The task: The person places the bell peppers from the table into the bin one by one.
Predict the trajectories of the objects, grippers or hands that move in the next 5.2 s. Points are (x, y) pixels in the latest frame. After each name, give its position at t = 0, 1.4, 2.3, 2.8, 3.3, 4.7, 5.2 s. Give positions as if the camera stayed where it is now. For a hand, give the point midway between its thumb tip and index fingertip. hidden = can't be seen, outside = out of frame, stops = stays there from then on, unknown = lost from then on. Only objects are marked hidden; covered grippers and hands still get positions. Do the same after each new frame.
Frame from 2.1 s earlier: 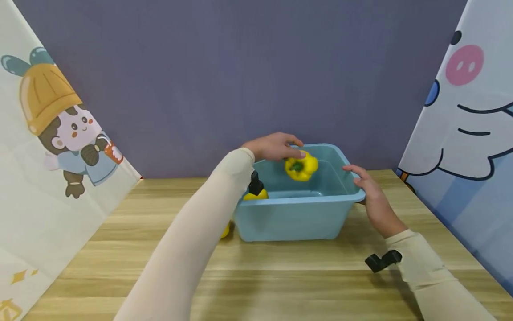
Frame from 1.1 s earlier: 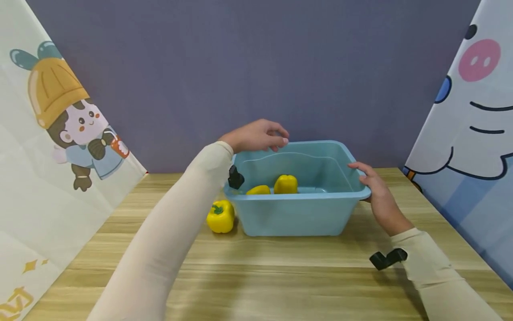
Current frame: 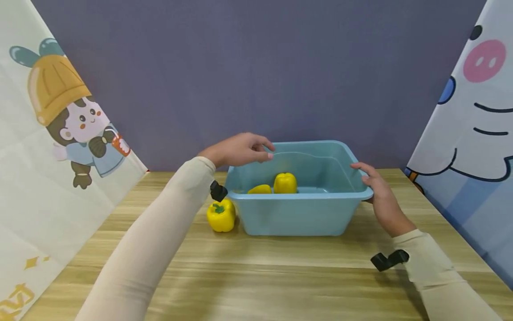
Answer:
yellow bell pepper: (221, 216) (221, 216) (221, 216) (221, 216) (221, 216) (213, 213) (209, 212)
left hand: (277, 156) (233, 170) (220, 168) (216, 177) (218, 188) (225, 209) (218, 208)

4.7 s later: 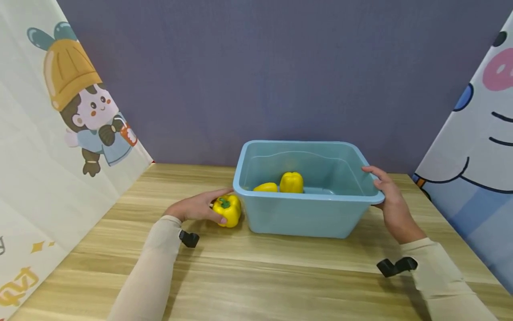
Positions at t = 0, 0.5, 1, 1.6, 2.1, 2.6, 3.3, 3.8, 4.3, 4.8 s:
yellow bell pepper: (227, 210) (222, 208) (221, 201) (220, 192) (214, 173) (227, 152) (249, 144) (267, 148) (275, 161) (300, 184)
left hand: (232, 206) (226, 205) (223, 195) (215, 184) (207, 166) (221, 145) (245, 134) (268, 141) (280, 154) (283, 151)

